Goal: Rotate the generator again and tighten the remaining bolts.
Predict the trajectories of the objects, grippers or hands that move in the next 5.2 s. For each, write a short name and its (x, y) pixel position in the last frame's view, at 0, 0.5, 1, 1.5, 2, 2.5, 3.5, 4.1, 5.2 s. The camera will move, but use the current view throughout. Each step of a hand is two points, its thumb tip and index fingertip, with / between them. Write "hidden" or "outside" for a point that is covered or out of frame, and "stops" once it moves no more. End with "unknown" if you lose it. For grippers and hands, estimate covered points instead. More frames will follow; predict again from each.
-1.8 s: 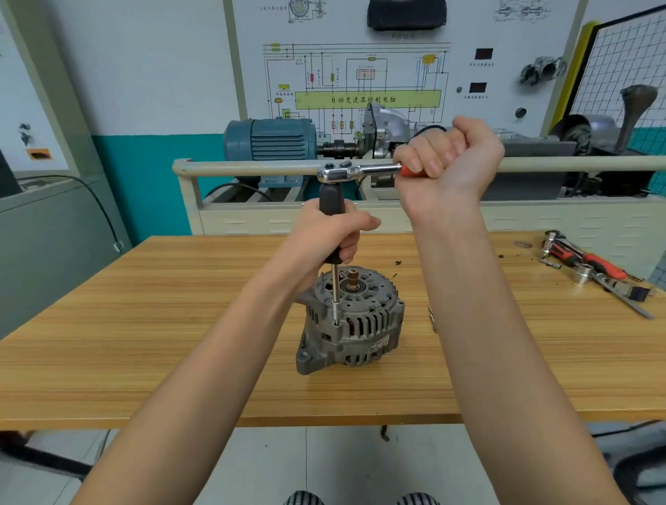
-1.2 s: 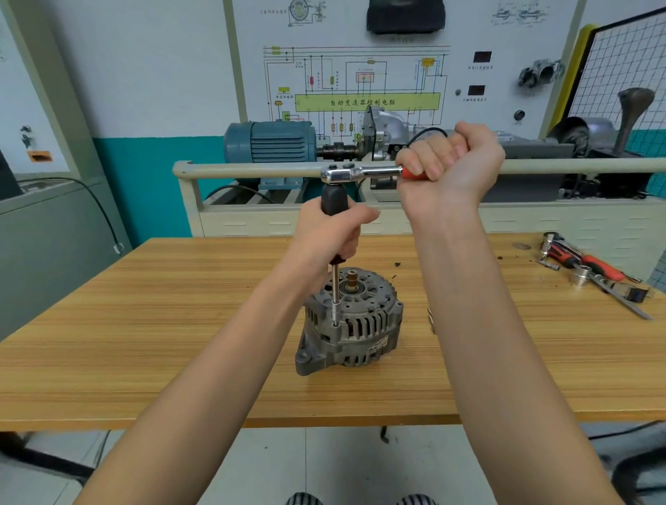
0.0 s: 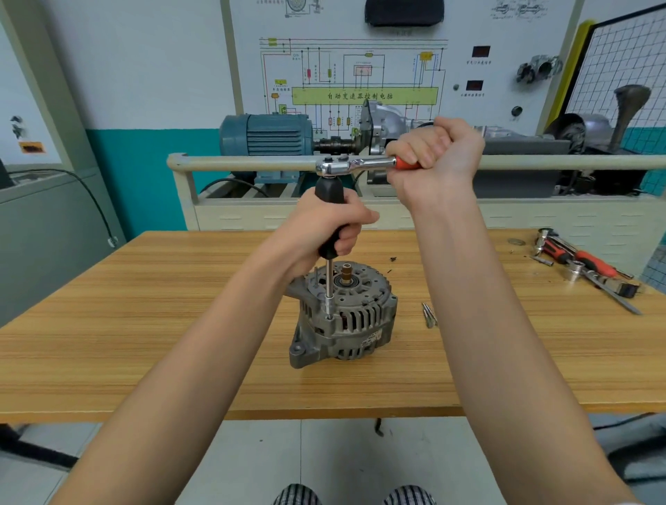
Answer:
left hand: (375, 217)/(346, 220) (376, 215)/(348, 221) (367, 213)/(349, 216) (357, 212)/(342, 213) (359, 204)/(343, 208) (366, 212)/(340, 214) stops
right hand: (431, 118)/(455, 145) (437, 118)/(460, 145) (450, 114)/(468, 152) (451, 113)/(461, 158) (444, 116)/(462, 151) (437, 123)/(460, 151) (434, 111)/(457, 144) (432, 116)/(453, 146) (443, 111)/(462, 151)

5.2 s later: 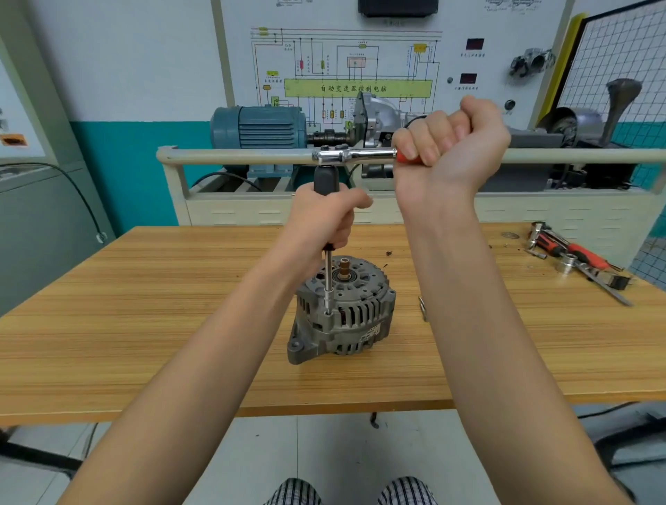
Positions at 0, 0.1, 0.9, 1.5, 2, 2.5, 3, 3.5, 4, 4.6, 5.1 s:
left hand: (365, 204)/(342, 207) (369, 203)/(344, 210) (366, 197)/(341, 204) (366, 200)/(340, 203) (368, 203)/(331, 210) (366, 204)/(336, 210) (353, 198)/(336, 200) (352, 198)/(336, 201) (370, 201)/(340, 210) (372, 194)/(340, 203) (372, 201)/(337, 206)
right hand: (445, 100)/(465, 141) (434, 106)/(457, 136) (430, 109)/(452, 138) (438, 109)/(459, 136) (421, 103)/(447, 129) (432, 103)/(455, 136) (445, 99)/(461, 143) (443, 109)/(462, 148) (439, 114)/(461, 145) (430, 113)/(454, 143) (431, 107)/(456, 136)

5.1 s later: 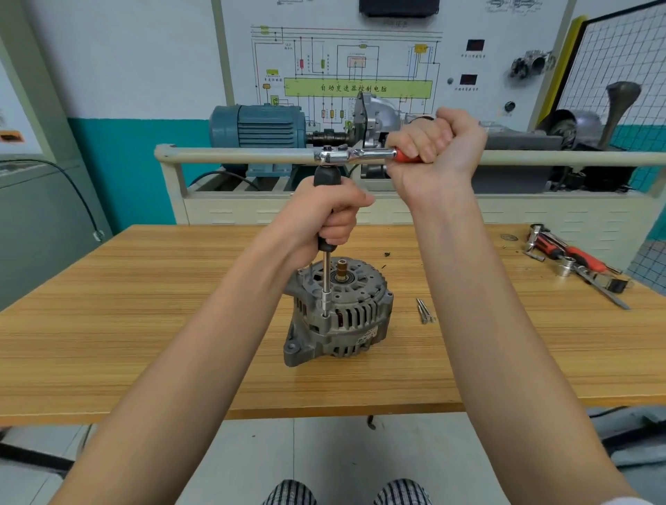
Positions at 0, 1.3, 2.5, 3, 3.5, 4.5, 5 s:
left hand: (370, 203)/(335, 207) (353, 197)/(333, 201) (375, 201)/(332, 211) (374, 204)/(329, 214) (373, 208)/(337, 218) (355, 203)/(341, 204) (344, 200)/(330, 202)
right hand: (431, 108)/(456, 139) (432, 109)/(452, 143) (431, 114)/(454, 147) (427, 109)/(452, 141) (423, 106)/(450, 135) (449, 105)/(466, 146) (439, 103)/(454, 145)

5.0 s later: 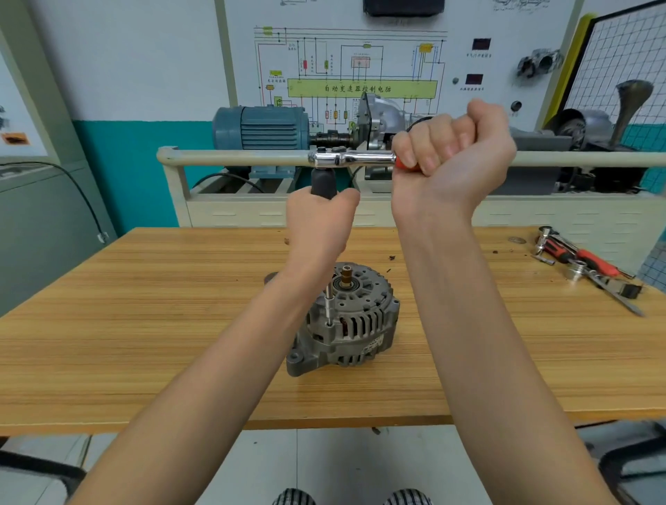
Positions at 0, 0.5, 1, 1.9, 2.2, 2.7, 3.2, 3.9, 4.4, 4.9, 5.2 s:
left hand: (349, 205)/(335, 208) (360, 208)/(341, 210) (375, 212)/(336, 218) (370, 213)/(348, 214) (369, 208)/(347, 210) (374, 213)/(343, 214) (381, 213)/(344, 222) (360, 209)/(335, 211) (377, 209)/(335, 220) (375, 217)/(333, 229) (359, 206)/(342, 209)
right hand: (450, 104)/(467, 149) (448, 114)/(466, 150) (434, 116)/(458, 150) (465, 103)/(481, 151) (454, 107)/(477, 146) (443, 113)/(469, 148) (439, 116)/(464, 147) (443, 103)/(465, 146) (433, 113)/(458, 148) (437, 107)/(463, 144) (455, 107)/(472, 151)

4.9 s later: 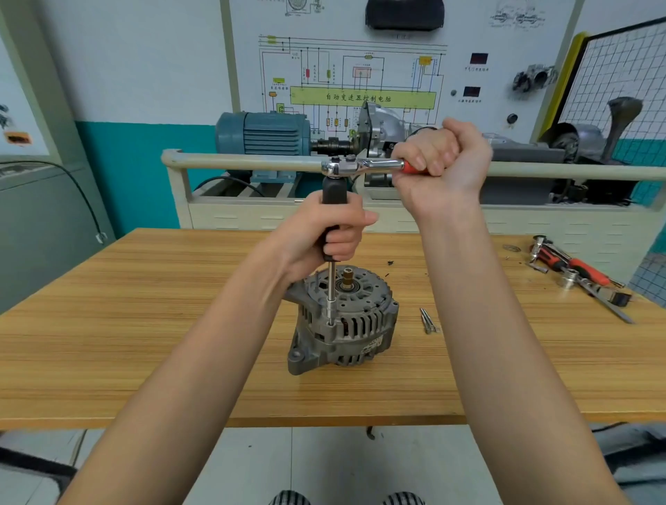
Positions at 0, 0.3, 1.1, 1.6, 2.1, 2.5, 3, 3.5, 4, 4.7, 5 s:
ratchet wrench with red handle: (389, 165) (390, 166) (391, 163) (403, 168) (392, 170) (393, 166) (385, 164) (397, 172) (396, 170) (401, 173) (396, 163)
left hand: (378, 221)/(338, 231) (362, 210)/(346, 213) (375, 214)/(349, 221) (376, 217)/(354, 218) (358, 211)/(342, 214) (384, 221)/(340, 229) (376, 222)/(338, 233) (364, 213)/(348, 217) (366, 215)/(344, 215) (373, 217)/(348, 222) (380, 220)/(345, 227)
right hand: (438, 120)/(461, 155) (455, 120)/(470, 161) (452, 112)/(472, 153) (476, 118)/(486, 168) (464, 115)/(470, 175) (440, 125)/(463, 160) (440, 117)/(463, 154) (474, 120)/(484, 172) (464, 125)/(479, 171) (477, 120)/(483, 177) (442, 124)/(465, 155)

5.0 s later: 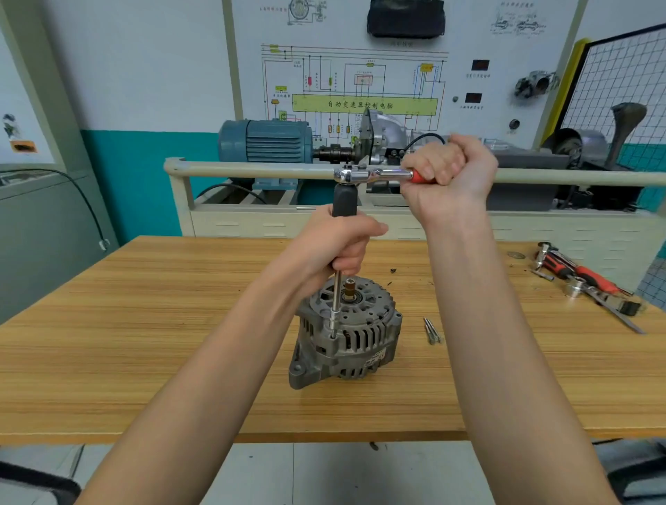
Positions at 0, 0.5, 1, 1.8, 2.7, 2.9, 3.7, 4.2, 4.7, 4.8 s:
left hand: (383, 231)/(346, 239) (385, 237)/(350, 243) (378, 234)/(352, 236) (389, 232)/(349, 243) (380, 227)/(349, 237) (364, 226)/(351, 232) (383, 228)/(349, 241) (377, 229)/(355, 236) (362, 223)/(350, 228) (360, 225)/(349, 228)
right hand: (445, 134)/(470, 166) (456, 127)/(479, 164) (473, 127)/(488, 173) (448, 126)/(472, 159) (454, 136)/(474, 172) (468, 130)/(482, 176) (450, 124)/(477, 158) (469, 123)/(488, 170) (461, 128)/(480, 171) (469, 120)/(482, 172)

